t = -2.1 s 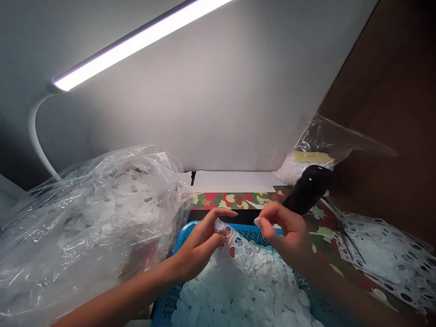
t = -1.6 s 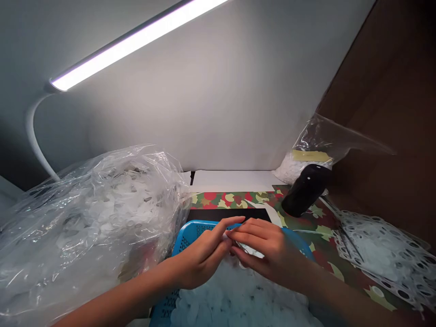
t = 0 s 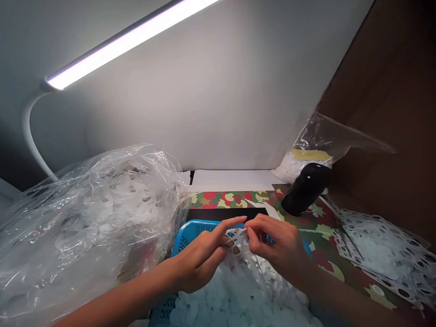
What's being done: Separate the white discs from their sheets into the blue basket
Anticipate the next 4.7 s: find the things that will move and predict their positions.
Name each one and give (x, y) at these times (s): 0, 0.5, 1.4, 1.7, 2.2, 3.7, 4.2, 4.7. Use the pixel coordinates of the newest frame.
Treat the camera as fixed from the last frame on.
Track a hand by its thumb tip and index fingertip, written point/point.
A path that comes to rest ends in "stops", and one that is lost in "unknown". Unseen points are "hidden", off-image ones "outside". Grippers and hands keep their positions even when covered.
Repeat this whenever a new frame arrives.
white perforated disc sheet: (240, 247) (236, 258) (236, 233) (237, 230) (237, 231) (231, 236) (242, 218) (248, 205)
left hand: (227, 248)/(246, 221) (230, 253)/(252, 237) (232, 245)/(247, 233) (231, 242)/(246, 224) (231, 241)/(242, 217) (231, 251)/(244, 219) (231, 235)/(234, 210) (228, 227)/(232, 241)
right hand: (251, 232)/(248, 241) (264, 215)/(260, 225) (255, 226)/(272, 238) (258, 231)/(280, 242) (263, 235)/(284, 244) (247, 231)/(238, 222) (257, 204)/(259, 208) (272, 199)/(273, 200)

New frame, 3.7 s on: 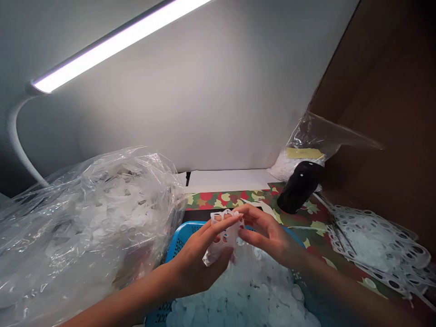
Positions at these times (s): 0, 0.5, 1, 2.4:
white perforated disc sheet: (225, 236) (236, 218) (242, 205) (248, 226)
left hand: (226, 251)/(238, 219) (225, 236)/(228, 211) (222, 228)/(227, 241) (231, 246)/(228, 216)
right hand: (240, 231)/(232, 223) (251, 204)/(253, 207) (265, 198)/(266, 199) (249, 209)/(245, 213)

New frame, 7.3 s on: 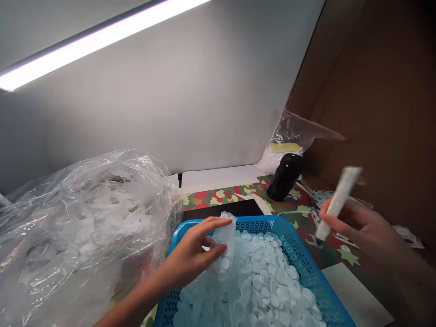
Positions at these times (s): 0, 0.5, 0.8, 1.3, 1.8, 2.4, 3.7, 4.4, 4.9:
white perforated disc sheet: (224, 243) (222, 244) (220, 241) (220, 241) (221, 240) (223, 240) (223, 232) (221, 229) (224, 232)
white-handled craft knife: hidden (268, 215) (263, 212) (264, 226) (266, 224) (269, 221) (268, 225) (260, 252) (281, 224)
left hand: (225, 244)/(234, 222) (224, 246)/(225, 214) (223, 242)/(223, 212) (223, 244)/(225, 213) (224, 242)/(226, 211) (225, 244)/(227, 210) (226, 245)/(214, 201) stops

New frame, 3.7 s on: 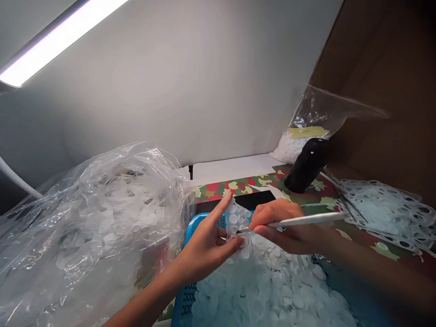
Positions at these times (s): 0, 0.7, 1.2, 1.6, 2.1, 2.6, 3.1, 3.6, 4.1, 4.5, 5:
white-handled craft knife: (293, 222) (282, 249) (311, 221) (299, 240) (286, 232) (289, 226) (279, 222) (274, 239) (307, 209) (295, 240) (299, 267)
right hand: (256, 233)/(256, 235) (247, 241)/(251, 243) (266, 220)/(267, 228) (257, 241)/(255, 240) (251, 234)/(251, 238) (252, 231)/(253, 236) (250, 230)/(254, 239) (247, 243)/(249, 247) (265, 213)/(268, 224) (254, 245)/(255, 245) (248, 255)/(254, 252)

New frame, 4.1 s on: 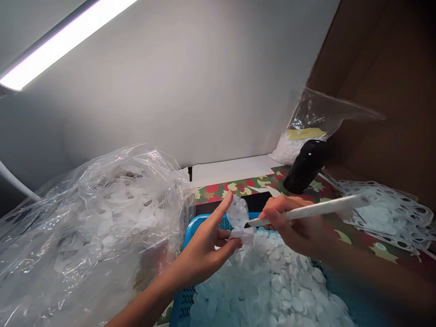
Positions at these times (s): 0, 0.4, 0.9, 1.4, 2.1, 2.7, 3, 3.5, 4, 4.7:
white perforated disc sheet: (239, 225) (238, 224) (238, 223) (238, 223) (237, 221) (232, 224) (242, 228) (237, 224) (230, 221) (227, 220)
white-handled craft knife: (305, 211) (294, 242) (298, 268) (274, 250) (306, 191) (278, 212) (282, 211) (279, 215) (280, 212) (280, 205)
left hand: (241, 241)/(229, 196) (242, 242)/(230, 195) (240, 242)/(230, 198) (243, 244)/(230, 200) (235, 231)/(230, 197) (227, 221)/(231, 205) (231, 226)/(224, 197) (237, 232)/(236, 199) (232, 223)/(232, 199) (235, 224)/(232, 200)
right hand: (264, 215)/(266, 226) (253, 246)/(254, 247) (247, 256)/(253, 254) (245, 244)/(249, 247) (286, 185)/(268, 181) (249, 213)/(262, 210) (253, 210)/(266, 209) (253, 211)/(259, 216) (252, 209)/(249, 197) (252, 211)/(237, 210)

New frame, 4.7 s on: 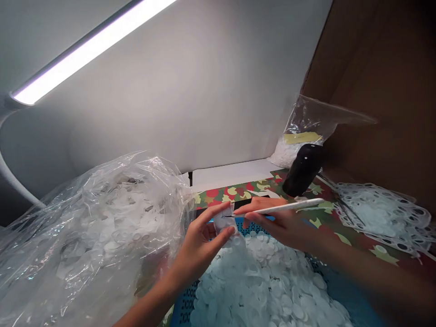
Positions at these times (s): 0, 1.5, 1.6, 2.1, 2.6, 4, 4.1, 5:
white perforated disc sheet: (226, 224) (227, 226) (228, 227) (222, 222) (224, 225) (218, 222) stops
white-handled craft knife: (277, 209) (279, 227) (279, 228) (280, 242) (282, 245) (258, 237) stops
right hand: (251, 215)/(236, 214) (246, 222)/(229, 208) (245, 222)/(228, 209) (240, 230)/(227, 220) (241, 228)/(227, 219) (236, 228)/(224, 220) stops

